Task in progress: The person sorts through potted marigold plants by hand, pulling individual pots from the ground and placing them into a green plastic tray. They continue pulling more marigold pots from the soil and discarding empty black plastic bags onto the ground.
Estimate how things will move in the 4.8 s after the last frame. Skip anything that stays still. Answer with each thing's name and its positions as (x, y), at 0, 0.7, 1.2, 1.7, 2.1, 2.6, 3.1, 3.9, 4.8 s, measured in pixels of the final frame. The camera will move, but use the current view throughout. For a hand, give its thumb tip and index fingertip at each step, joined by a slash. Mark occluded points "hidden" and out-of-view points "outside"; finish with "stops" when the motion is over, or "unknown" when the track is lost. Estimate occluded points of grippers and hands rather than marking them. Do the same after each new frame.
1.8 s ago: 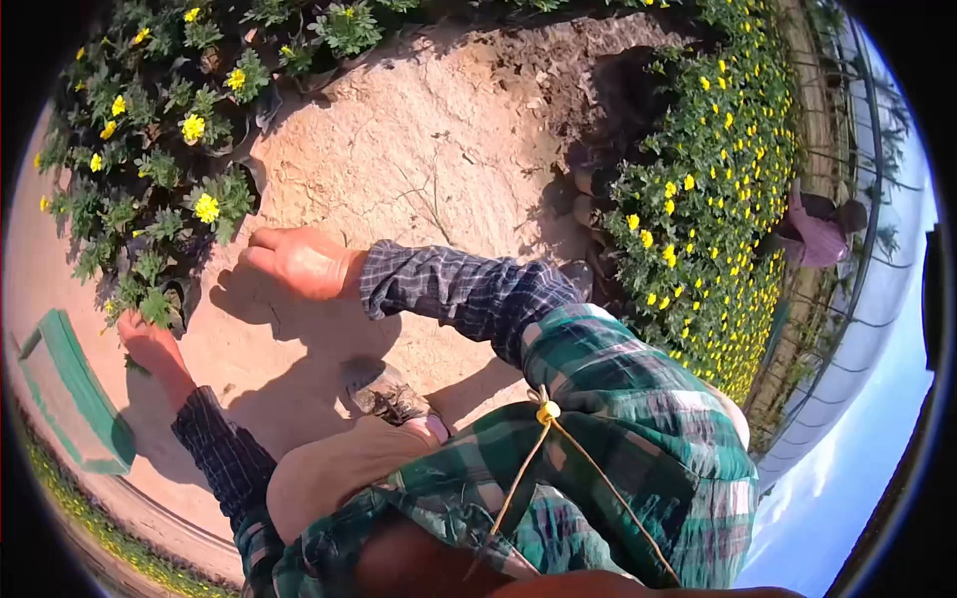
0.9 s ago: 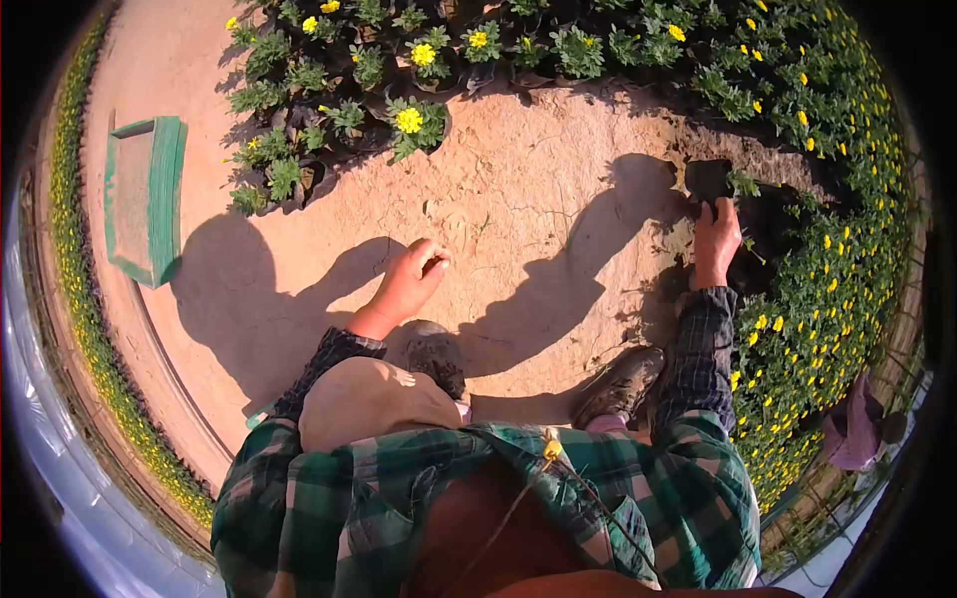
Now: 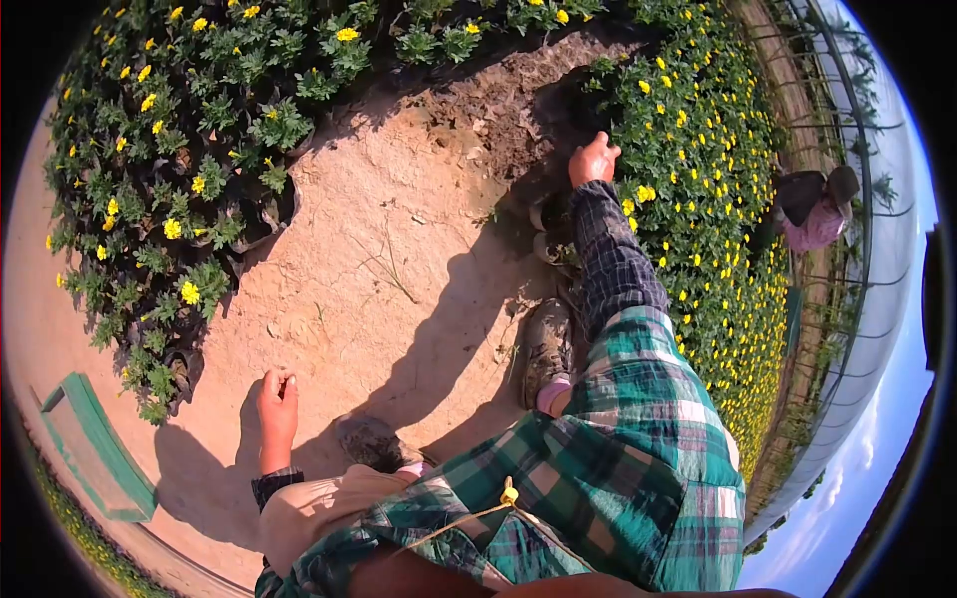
marigold seedling in black bag: hidden (593, 88) (325, 158) hidden hidden hidden hidden hidden hidden
small leafy marigold in black bag: hidden hidden hidden (616, 74) (598, 83) (465, 71) hidden hidden hidden
leafy marigold in black bag: hidden hidden hidden hidden hidden (620, 65) (603, 71) (483, 77) (483, 77)
left hand: (292, 380)/(291, 379) (309, 385)/(305, 381) (311, 377)/(306, 374) (304, 280)/(292, 274) (347, 265)/(305, 245) stops
right hand: (584, 152)/(595, 136) (568, 118)/(576, 119) (360, 157)/(356, 148) (577, 135)/(572, 124) (585, 108)/(584, 97) (467, 107)/(466, 101) (593, 81)/(604, 92) (544, 74)/(550, 74) (554, 79)/(551, 74)

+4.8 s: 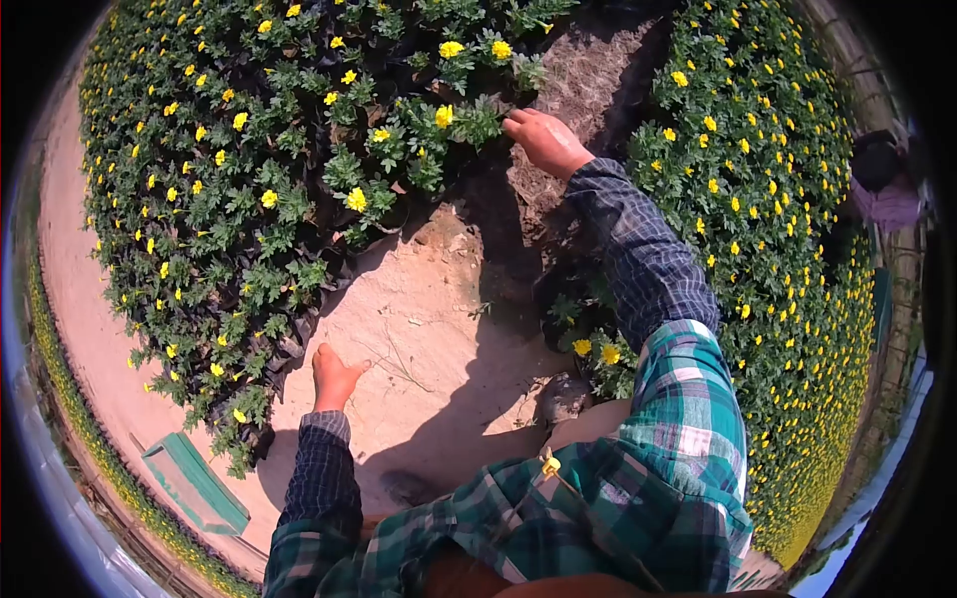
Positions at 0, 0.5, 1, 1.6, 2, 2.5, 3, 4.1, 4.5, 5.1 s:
yellow marigolds in black bags: hidden (660, 90) (553, 68) (539, 77) stops
yellow marigolds in black bags: hidden hidden hidden (672, 76) (637, 39) (615, 48) (592, 25) stops
marigold seedling in black bag: hidden hidden hidden hidden hidden hidden hidden (633, 35) (625, 20) (619, 13)
left hand: (366, 365)/(333, 352) (365, 366)/(332, 352) (393, 330)/(368, 319) (526, 224)/(510, 183) (515, 215)/(507, 187) (527, 216)/(513, 182) (526, 220)/(512, 184) (524, 222)/(509, 184) (521, 219)/(510, 184) (529, 221)/(510, 184)
right hand: (524, 129)/(518, 125) (627, 101)/(637, 104) (586, 84)/(592, 84) (664, 103)/(661, 102) (647, 67)/(646, 66) (608, 88)/(605, 76) (604, 40)/(599, 32) (645, 45)/(650, 47) (610, 23)/(617, 31) (653, 46)/(662, 42)

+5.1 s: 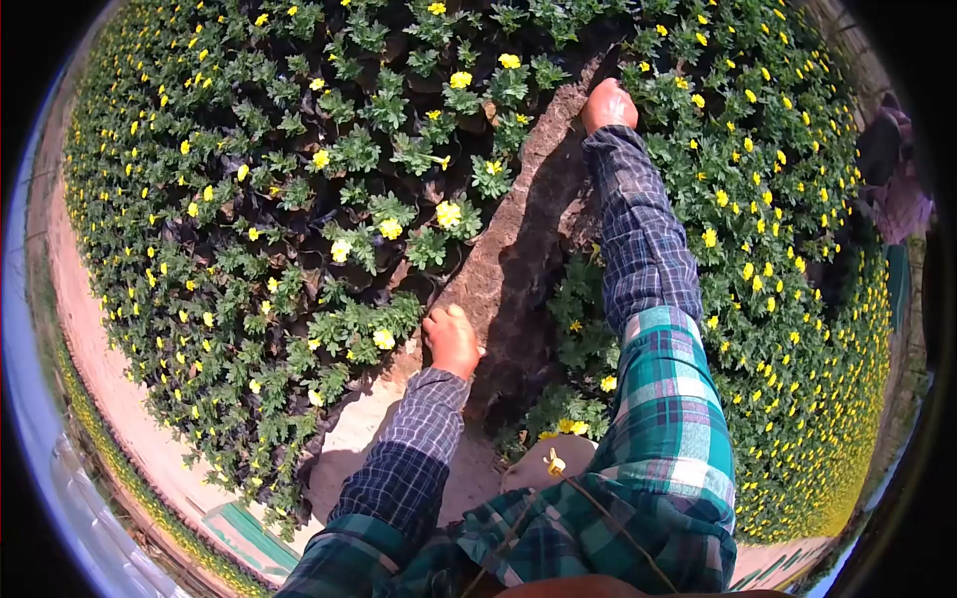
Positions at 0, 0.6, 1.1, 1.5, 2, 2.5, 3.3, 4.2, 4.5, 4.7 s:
leafy marigold in black bag: (628, 72) (602, 56) (607, 82) (607, 82) (607, 82) (607, 82) hidden hidden hidden hidden
leafy marigold in black bag: hidden hidden (648, 128) (625, 127) (570, 159) (570, 159) hidden hidden hidden hidden
yellow marigold in black bag: hidden hidden (672, 95) (672, 95) (669, 97) (660, 87) (502, 234) hidden hidden hidden
left hand: (478, 346)/(454, 316) (474, 344)/(452, 314) (466, 342)/(456, 317) (472, 347)/(453, 314) (476, 350)/(456, 316) (475, 346)/(454, 315) (466, 336)/(454, 310) (352, 486)/(342, 485) stops
right hand: (598, 103)/(610, 93) (583, 77)/(584, 75) (616, 143)/(633, 137) (606, 148)/(609, 146) (642, 114)/(646, 117) (654, 106)/(655, 106) (528, 233)/(528, 222) (512, 297)/(518, 291) (449, 357)/(449, 344) (532, 380)/(541, 375)

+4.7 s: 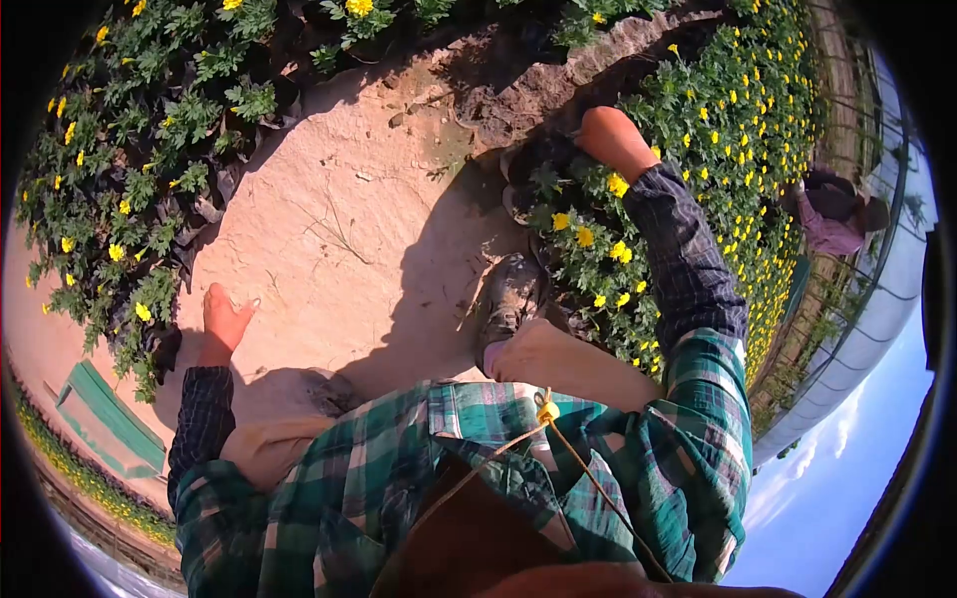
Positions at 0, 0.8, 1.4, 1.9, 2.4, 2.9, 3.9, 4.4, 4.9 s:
yellow marigold in black bag: (595, 173) (526, 0) (499, 50) (499, 50) (499, 50) (499, 50) hidden hidden hidden
yellow marigold in black bag: hidden (536, 214) (534, 195) (490, 131) (379, 107) stops
small leafy marigold in black bag: hidden hidden hidden hidden hidden hidden (188, 414) (174, 404) (177, 376)
yellow marigolds in black bags: hidden hidden hidden hidden hidden (627, 120) (190, 378) (161, 352) (178, 354)
right hand: (581, 130)/(586, 131) (520, 55)/(523, 54) (500, 205)/(528, 191) (465, 160)/(467, 154) (551, 135)/(570, 117) (598, 135)/(601, 126) (225, 380)/(210, 386) (197, 351)/(186, 357) (309, 314)/(293, 306)

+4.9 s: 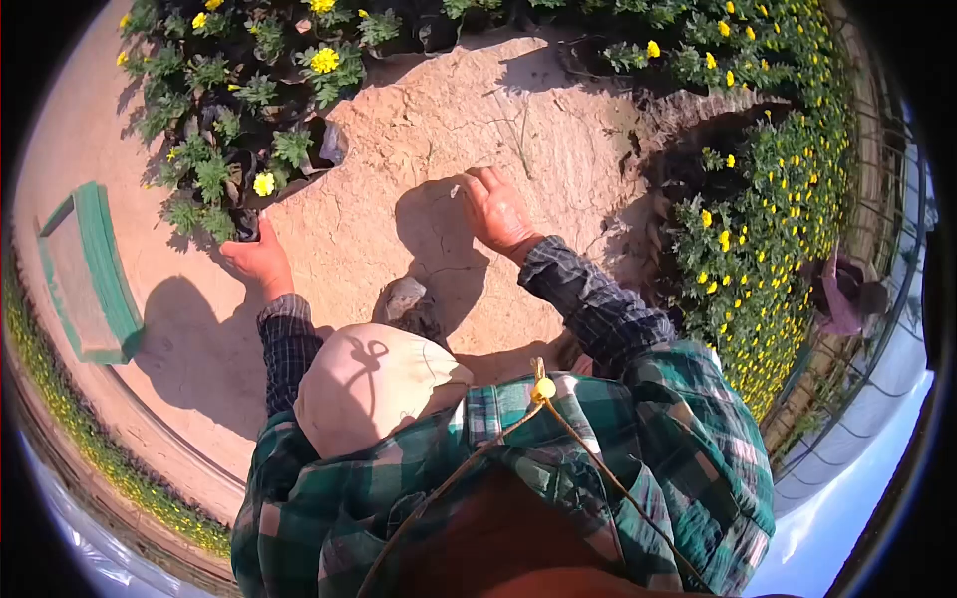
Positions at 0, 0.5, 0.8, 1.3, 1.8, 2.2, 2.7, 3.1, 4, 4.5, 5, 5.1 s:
yellow marigolds in black bags: (691, 224) (703, 228) (693, 216) (438, 84) (401, 97) stops
yellow marigold in black bag: (715, 164) (715, 164) (715, 164) (715, 164) (715, 164) (708, 164) (520, 60) (482, 49) stops
marigold seedling in black bag: hidden hidden hidden hidden hidden hidden hidden (716, 168) (413, 186) (304, 186) (265, 266) (261, 282)
left hand: (265, 215)/(238, 241) (378, 233)/(364, 221) (449, 241)/(441, 223) (460, 258)/(456, 246) (465, 257)/(462, 247) (460, 262)/(455, 252) (462, 261)/(456, 248) (445, 261)/(442, 252) (474, 290)/(469, 277) (418, 310)/(412, 282) (353, 361)/(342, 337) (370, 343)/(361, 317)
right hand: (471, 194)/(462, 176) (656, 232)/(679, 232) (657, 212)/(663, 212) (452, 119)/(450, 115) (671, 205)/(692, 192) (674, 177)/(683, 175) (549, 100)/(552, 94) (684, 160)/(696, 161) (442, 209)/(440, 206) (299, 226)/(289, 221) (291, 291)/(283, 289) (301, 284)/(288, 284)

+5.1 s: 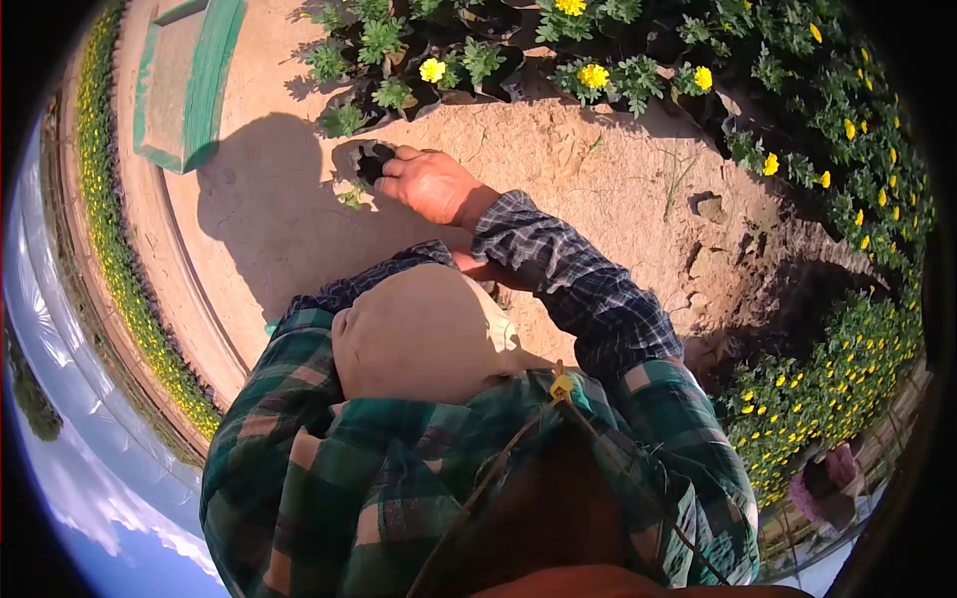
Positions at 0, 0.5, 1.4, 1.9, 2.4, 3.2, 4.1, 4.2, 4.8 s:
yellow marigolds in black bags: hidden (739, 379) (676, 203) (463, 143) stops
yellow marigolds in black bags: hidden hidden hidden hidden (761, 370) (605, 149) stops
yellow marigolds in black bags: hidden hidden hidden hidden hidden hidden (768, 241) (720, 186) (673, 169)
left hand: (446, 285)/(448, 255) (587, 292)/(593, 282) (572, 319)/(574, 300) (550, 312)/(552, 301) (560, 322)/(568, 304) (566, 315)/(571, 300) (569, 314)/(571, 294) (568, 308)/(570, 290) (528, 175)/(534, 179)
right hand: (411, 191)/(397, 184) (727, 341)/(729, 346) (664, 223)/(669, 225) (591, 188)/(596, 182) (740, 347)/(744, 352) (695, 236)/(703, 227) (715, 220)/(722, 215) (682, 193)/(684, 182) (596, 179)/(595, 172)

